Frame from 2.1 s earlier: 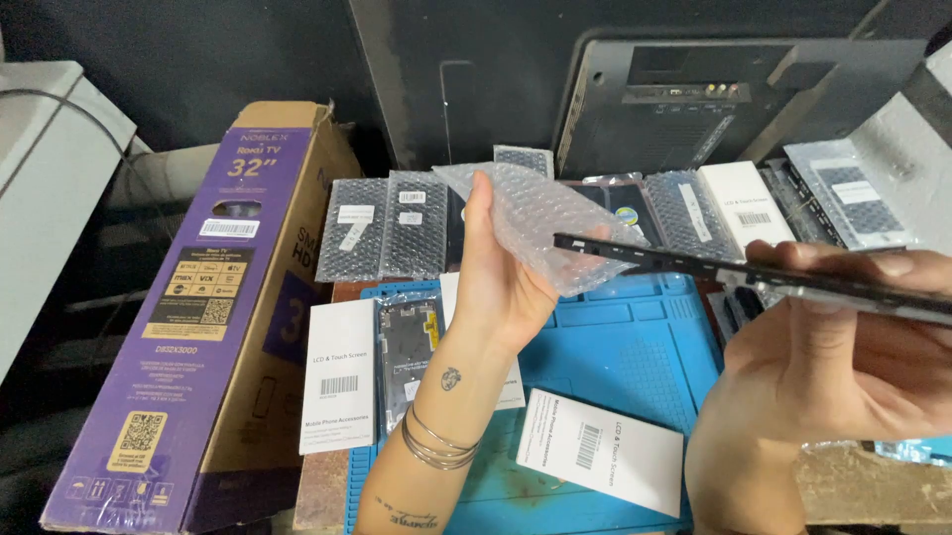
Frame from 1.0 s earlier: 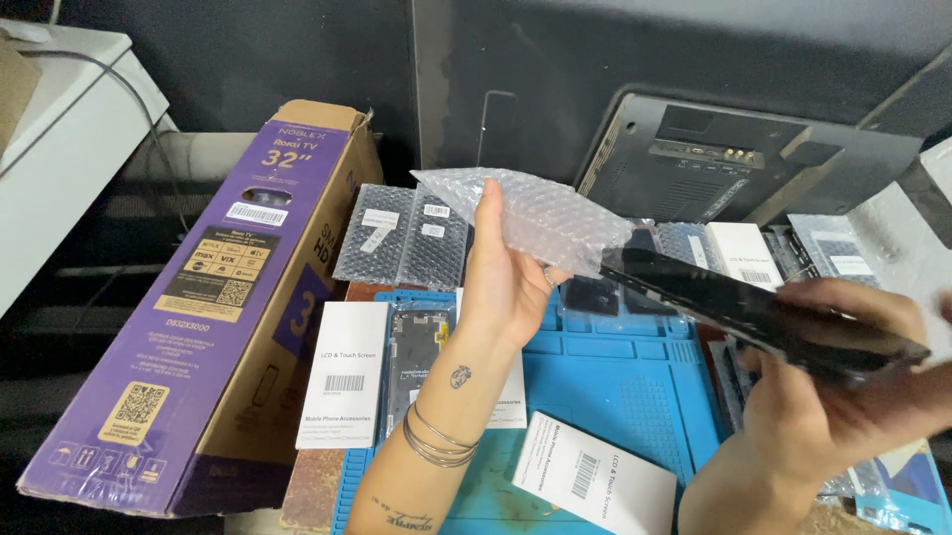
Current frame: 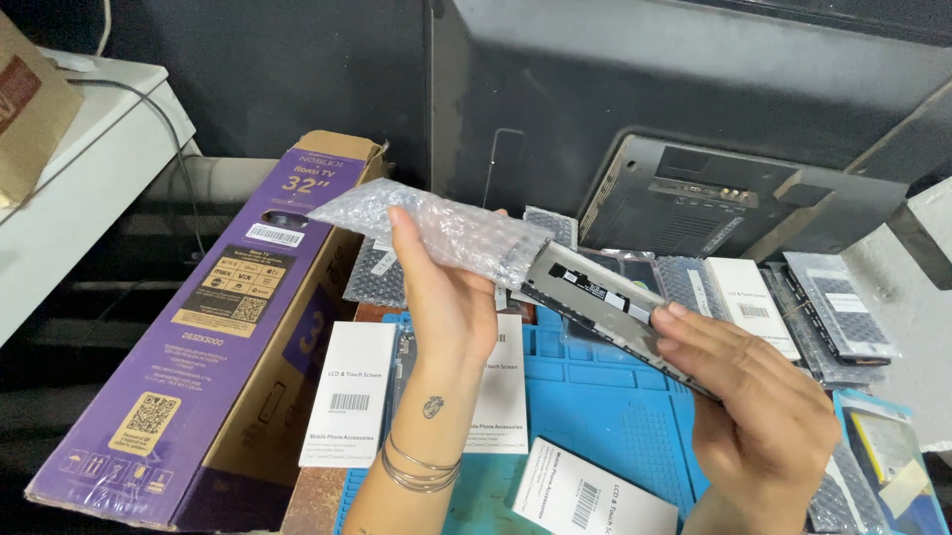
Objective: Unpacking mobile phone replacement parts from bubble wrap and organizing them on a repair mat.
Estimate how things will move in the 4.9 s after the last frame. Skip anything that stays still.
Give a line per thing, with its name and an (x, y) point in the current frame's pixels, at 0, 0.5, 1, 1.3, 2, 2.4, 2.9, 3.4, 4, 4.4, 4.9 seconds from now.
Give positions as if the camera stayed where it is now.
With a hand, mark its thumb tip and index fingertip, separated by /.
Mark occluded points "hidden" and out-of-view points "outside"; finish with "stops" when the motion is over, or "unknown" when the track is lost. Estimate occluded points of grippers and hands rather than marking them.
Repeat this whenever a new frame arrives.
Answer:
black phone screen assembly: (617, 315) (582, 305) (554, 262) (610, 252) (708, 312) (707, 323) (520, 202) (517, 204) (522, 238) (530, 258) (530, 259)
bubble wrap sleeve with barcode label: (431, 230) (454, 220) (518, 185) (592, 216) (704, 295) (740, 303) (568, 189) (561, 188) (532, 226) (538, 244) (539, 248)
stack of white boxes topped with a bubble-wrapped screen: (553, 227) (553, 227) (553, 227) (553, 227) (553, 227) (553, 227) (553, 227) (553, 227) (553, 227) (553, 227) (601, 222)
left hand: (392, 215)/(442, 192) (439, 227)/(472, 193) (561, 281)/(588, 237) (653, 333)/(658, 266) (631, 302)/(632, 260) (625, 325)/(628, 296) (519, 230)/(504, 222) (517, 228)/(499, 207) (520, 229)/(488, 235) (527, 243)/(523, 247) (532, 239)/(516, 242)
right hand: (695, 346)/(662, 349) (658, 346)/(616, 344) (583, 360)/(608, 334) (616, 388)/(690, 321) (831, 357)/(851, 318) (828, 350)/(850, 348) (679, 258)/(713, 225) (572, 346)/(599, 274) (582, 279)/(597, 264) (562, 273)/(575, 273) (561, 261)/(578, 269)

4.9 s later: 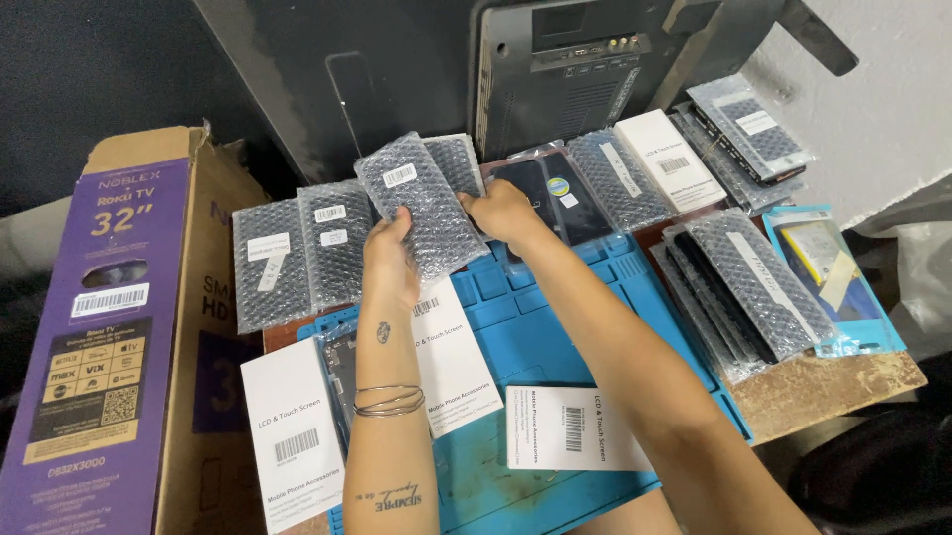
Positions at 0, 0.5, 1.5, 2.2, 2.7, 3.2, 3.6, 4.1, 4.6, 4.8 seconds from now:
black phone screen assembly: (424, 211) (408, 210) (477, 217) hidden hidden hidden hidden hidden hidden hidden
bubble wrap sleeve with barcode label: (419, 205) (404, 206) (479, 214) hidden hidden (508, 237) stops
stack of white boxes topped with a bubble-wrapped screen: (457, 171) (475, 164) (687, 184) (605, 202) (600, 211) (549, 195) (455, 165) (358, 199) (418, 210) (407, 191)
white LCD box with a plastic-bagged screen: (668, 160) (668, 160) (668, 160) (668, 160) (668, 160) (661, 160) (668, 154) (692, 109) (691, 133) (670, 151)
left hand: (414, 190)/(402, 196) (393, 197)/(376, 210) (511, 234)/(450, 221) (519, 181)/(466, 183) (526, 190)/(465, 205) (458, 192)/(450, 198) (359, 184)/(377, 190) (312, 205)/(320, 193) (330, 209)/(360, 208) (318, 211)/(349, 208)
right hand: (461, 196)/(485, 195) (500, 159)/(509, 163) (652, 198)/(635, 199) (584, 193)/(584, 182) (558, 233)/(586, 212) (660, 191)/(689, 171) (656, 189)/(714, 145) (695, 113)/(725, 123) (707, 130)/(724, 125) (682, 147)/(700, 146)

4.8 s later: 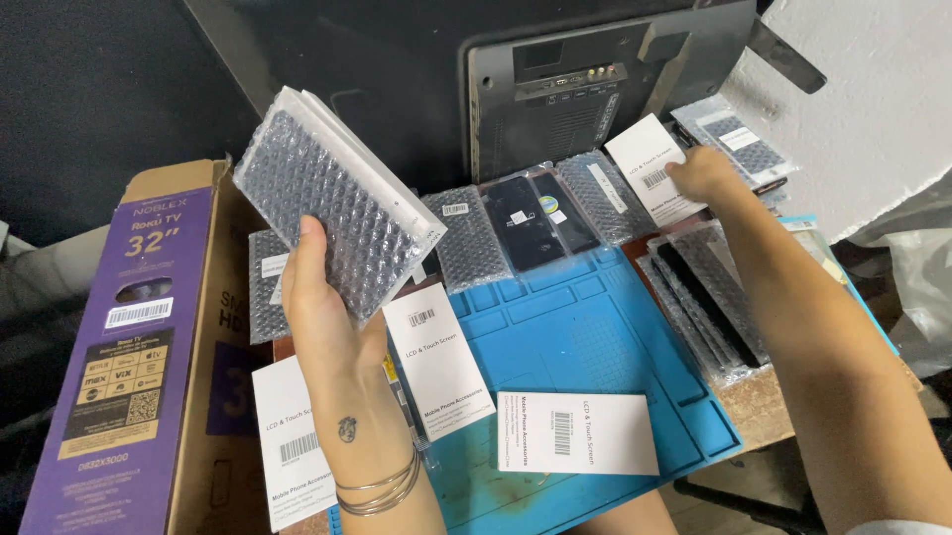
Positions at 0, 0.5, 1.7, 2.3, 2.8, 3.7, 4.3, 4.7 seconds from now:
stack of white boxes topped with a bubble-wrapped screen: (339, 202) (344, 191) (374, 193) (376, 174) (348, 174) (315, 178) (250, 188) (210, 200)
white LCD box with a plastic-bagged screen: (656, 169) (648, 175) (594, 121) (448, 219) (423, 210) (405, 209) (348, 209) (316, 211)
bubble-wrapped screen with long white label: (604, 198) (604, 198) (604, 198) (612, 215) (648, 184) (666, 183) stops
bagged black screen with round yellow sticker: (562, 213) (562, 213) (562, 213) (562, 213) (562, 213) (608, 202) stops
bagged black screen with small white sticker: (522, 223) (522, 223) (522, 223) (522, 223) (522, 223) (522, 223) (542, 226) (560, 218)
left hand: (302, 227)/(332, 225) (311, 206)/(337, 214) (343, 205)/(371, 196) (346, 207)/(372, 190) (310, 208)/(344, 187) (280, 221)/(319, 189) (221, 228)/(259, 195) (179, 244)/(224, 209)
right hand: (666, 166)/(684, 164) (637, 180)/(672, 160) (585, 141)/(605, 116) (541, 174)/(541, 164) (637, 212)/(656, 198) (632, 192)/(643, 194) (508, 238)/(542, 206) (523, 232)/(553, 210)

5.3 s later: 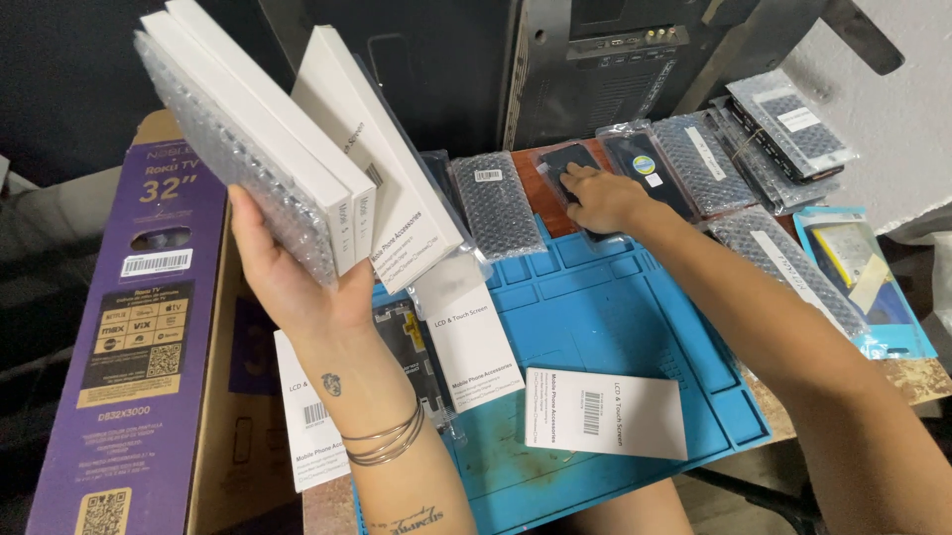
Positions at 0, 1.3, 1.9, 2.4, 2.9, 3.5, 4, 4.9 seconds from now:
stack of white boxes topped with a bubble-wrapped screen: (253, 141) (549, 183) (552, 186) (550, 191) (554, 190) stops
white LCD box with a plastic-bagged screen: (379, 166) (927, 353) (951, 404) (924, 407) (884, 410) (866, 417) (760, 409) (509, 477)
bagged black screen with small white sticker: (580, 187) (615, 189) stops
left hand: (219, 180)/(260, 141) (566, 171)/(509, 175) (577, 174)/(525, 176) (567, 186)/(519, 158) (571, 183)/(524, 159) (614, 240)/(616, 197) (704, 412)/(687, 368) outside/(444, 459)
right hand: (571, 204)/(563, 177) (943, 390)/(929, 340) outside (943, 438)/(932, 391) (906, 442)/(890, 395) (885, 449)/(871, 397) (780, 443)/(761, 378) (529, 515)/(513, 434)

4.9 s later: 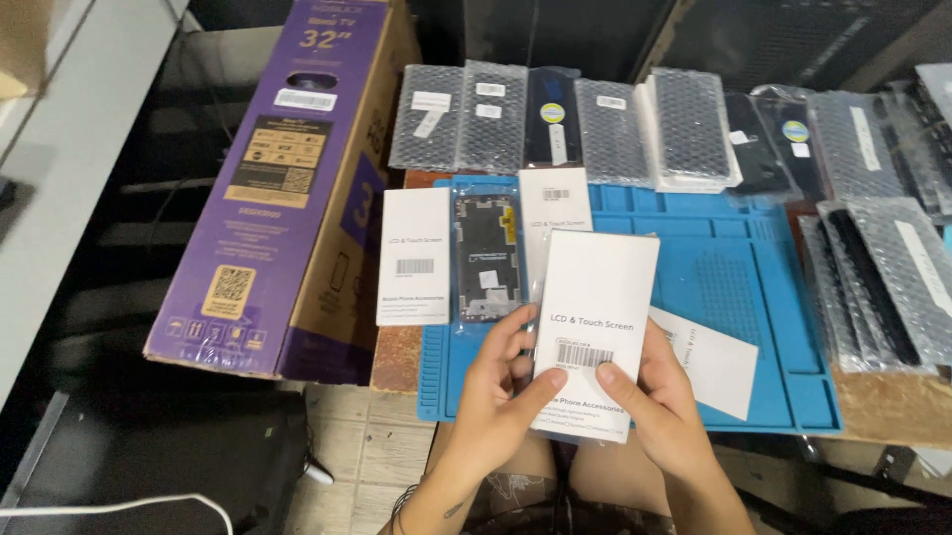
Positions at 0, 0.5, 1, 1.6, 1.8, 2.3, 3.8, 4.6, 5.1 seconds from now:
white LCD box with a plastic-bagged screen: (593, 336) (303, 330) (369, 258) (400, 245) (399, 248) (403, 251) (463, 233) (419, 243) (419, 240)
white LCD box with barcode near its top: (555, 208) (555, 208) (561, 229) (598, 254) (631, 255) (642, 255) stops
bagged screen with metal back and yellow flex cable: (485, 254) (485, 254) (485, 254) (485, 254) (485, 254) (486, 254) (556, 253) stops
white LCD & Touch Screen box: (415, 256) (415, 256) (415, 256) hidden hidden hidden (513, 233) (490, 245) (487, 247)
left hand: (561, 374)/(534, 308) (292, 376)/(291, 325) (360, 288)/(338, 249) (383, 264)/(370, 231) (382, 267)/(371, 235) (384, 270)/(375, 237) (453, 246)/(442, 209) (415, 247)/(388, 227) (451, 288)/(421, 247)
right hand: (606, 368)/(603, 307) (563, 308)/(584, 251) (541, 292)/(554, 249) (567, 309)/(596, 271) (600, 303)/(638, 276) (459, 327)/(467, 273) (503, 311)/(531, 255) (495, 335)/(497, 299) (740, 421)/(756, 350)

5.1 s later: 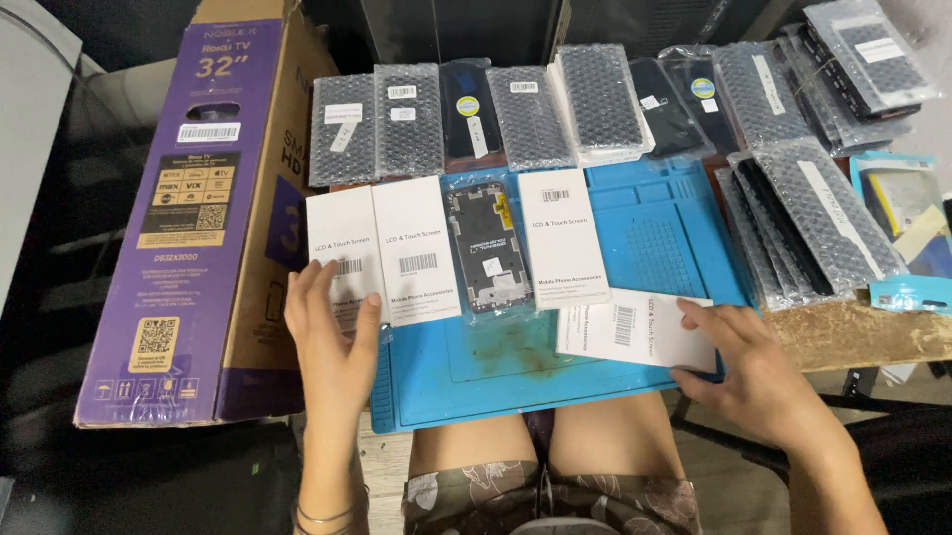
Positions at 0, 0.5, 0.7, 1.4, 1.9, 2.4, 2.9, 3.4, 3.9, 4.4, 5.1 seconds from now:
white LCD & Touch Screen box: (637, 328) (700, 368) (706, 390) (603, 367) (592, 356) (585, 349) (585, 351) (572, 334) (647, 320) (625, 328) (611, 362)
left hand: (369, 301)/(336, 265) (536, 336)/(565, 297) (572, 338)/(580, 314) (509, 383)/(519, 357) (514, 375)/(521, 346) (509, 367)/(521, 344) (505, 364)/(518, 339) (500, 359)/(508, 336) (584, 427)/(566, 369) (568, 437)/(535, 372) (577, 454)/(547, 387)
right hand: (679, 377)/(682, 307) (752, 430)/(737, 330) (746, 453)/(769, 354) (676, 372)/(680, 347) (659, 361)/(664, 342) (648, 344)/(656, 324) (647, 356)/(652, 335) (637, 331)/(641, 297) (684, 258)/(681, 199) (639, 266)/(659, 186) (647, 261)/(637, 276)

